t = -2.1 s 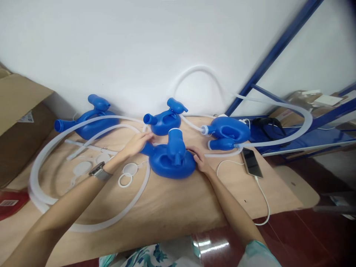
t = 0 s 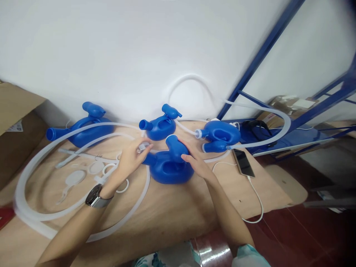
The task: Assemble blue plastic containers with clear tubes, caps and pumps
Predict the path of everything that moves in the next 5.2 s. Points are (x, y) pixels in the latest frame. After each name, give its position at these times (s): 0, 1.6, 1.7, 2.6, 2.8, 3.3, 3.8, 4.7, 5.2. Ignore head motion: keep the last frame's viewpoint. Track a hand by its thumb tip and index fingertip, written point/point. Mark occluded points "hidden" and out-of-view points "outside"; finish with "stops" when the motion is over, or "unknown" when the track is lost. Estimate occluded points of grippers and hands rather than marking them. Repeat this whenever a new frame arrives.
blue pump-shaped funnel attachment: (177, 149) (151, 138) (153, 138) (141, 151) (141, 152) (148, 153) (145, 149) (140, 154) (139, 142)
clear cap with strap: (143, 148) hidden hidden (106, 146) (105, 153) (119, 166) (125, 136) (129, 146) (123, 143)
right hand: (180, 155)/(177, 137) (163, 136)/(156, 126) (161, 139)/(155, 126) (146, 165)/(143, 151) (146, 171)/(148, 147) (155, 150)/(147, 133) (141, 162)/(141, 137) (144, 148)/(136, 142) (142, 148)/(151, 119)

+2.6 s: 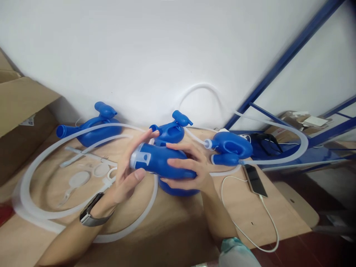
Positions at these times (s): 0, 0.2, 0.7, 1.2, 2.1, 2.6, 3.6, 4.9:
blue pump-shaped funnel attachment: (163, 162) (165, 166) (168, 172) (160, 164) (153, 173) (150, 163) (161, 195) (164, 196)
clear cap with strap: (136, 158) (137, 164) (151, 171) (148, 139) (157, 150) (148, 146) (146, 168) (165, 165)
left hand: (146, 168)/(150, 131) (153, 177)/(151, 135) (159, 180)/(161, 163) (146, 138)/(153, 142) (155, 149)/(156, 152) (146, 147)/(155, 141) (156, 163)/(163, 159) (157, 167)/(164, 168)
right hand: (163, 177)/(165, 163) (165, 184)/(171, 158) (177, 162)/(165, 140) (154, 171)/(156, 144) (161, 156)/(149, 149) (159, 156)/(169, 126) (161, 166)/(153, 149) (166, 173)/(158, 153)

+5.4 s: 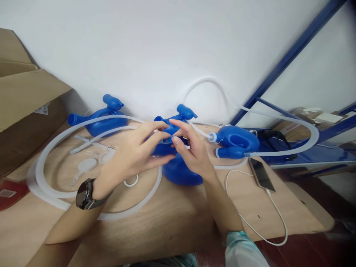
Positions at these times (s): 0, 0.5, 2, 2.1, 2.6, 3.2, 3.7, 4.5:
blue plastic container with handle: (181, 172) (181, 172) (181, 172) (181, 172) (181, 172) (184, 166) (187, 166) (187, 167)
blue pump-shaped funnel attachment: (165, 145) (151, 139) (126, 141) (126, 138) stops
clear cap with strap: (151, 137) (133, 132) hidden hidden (115, 137) stops
clear tube with connector cap: hidden hidden (186, 144) (186, 142) (166, 140) (141, 142) (145, 132) (142, 129)
left hand: (170, 150)/(173, 139) (152, 139)/(151, 123) (128, 131)/(125, 132) (132, 129)/(130, 126) (172, 147)/(172, 133) (142, 149)/(150, 139) (160, 156)/(165, 147) (155, 156)/(168, 152)
right hand: (173, 138)/(167, 120) (164, 143)/(160, 121) (179, 146)/(181, 147) (182, 143)/(183, 141) (172, 132)/(172, 126) (186, 161)/(183, 151) (189, 159)/(190, 152) (192, 162)/(193, 161)

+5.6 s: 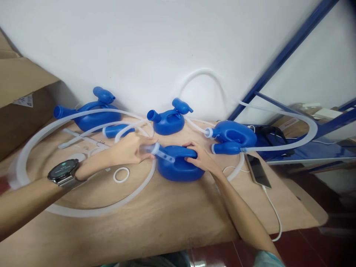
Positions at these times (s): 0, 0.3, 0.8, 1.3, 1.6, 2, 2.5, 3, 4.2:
clear tube with connector cap: (127, 129) (127, 133) (129, 132) (133, 131) (125, 133) (123, 135) (126, 134) (125, 135) (99, 102)
left hand: (154, 154)/(156, 147) (158, 154)/(157, 141) (150, 153)/(160, 140) (157, 154)/(158, 141) (169, 146)/(166, 145) (166, 145)/(163, 147) (169, 145)/(163, 148) (164, 152)/(165, 141) (114, 107)/(103, 95)
right hand: (185, 159)/(182, 155) (185, 158)/(182, 153) (185, 157)/(183, 151) (184, 157)/(183, 149) (181, 145)/(176, 140) (169, 151)/(166, 147) (169, 151)/(165, 147) (168, 150)/(165, 146) (171, 155)/(166, 148)

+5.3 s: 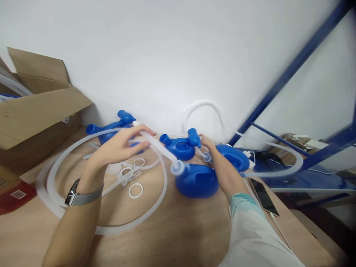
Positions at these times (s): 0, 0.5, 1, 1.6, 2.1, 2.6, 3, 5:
blue plastic container with handle: (196, 181) (196, 181) (196, 181) (196, 181) (196, 181) (196, 181) (196, 181) (192, 175)
clear tube with connector cap: (146, 135) (151, 156) (149, 153) (136, 135) (120, 139) (93, 113) (90, 108) (61, 152)
right hand: (196, 133)/(197, 131) (219, 100)/(219, 93) (193, 114)/(198, 106) (188, 130)/(193, 121) (191, 125)/(190, 129) (212, 152)/(212, 151) (211, 134)/(213, 133) (194, 179)/(186, 161)

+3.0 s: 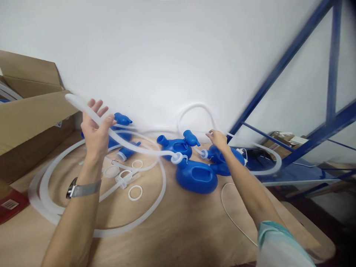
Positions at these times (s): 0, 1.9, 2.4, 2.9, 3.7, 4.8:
blue plastic container with handle: (196, 176) (191, 173) (196, 175) (200, 175) (197, 177) (202, 165)
clear tube with connector cap: (89, 111) (57, 157) (73, 153) (98, 147) (116, 213) (136, 168)
left hand: (117, 114)/(101, 100) (104, 142)/(98, 143) unknown
right hand: (207, 134)/(208, 133) (193, 178)/(185, 161) (187, 171)/(190, 158) unknown

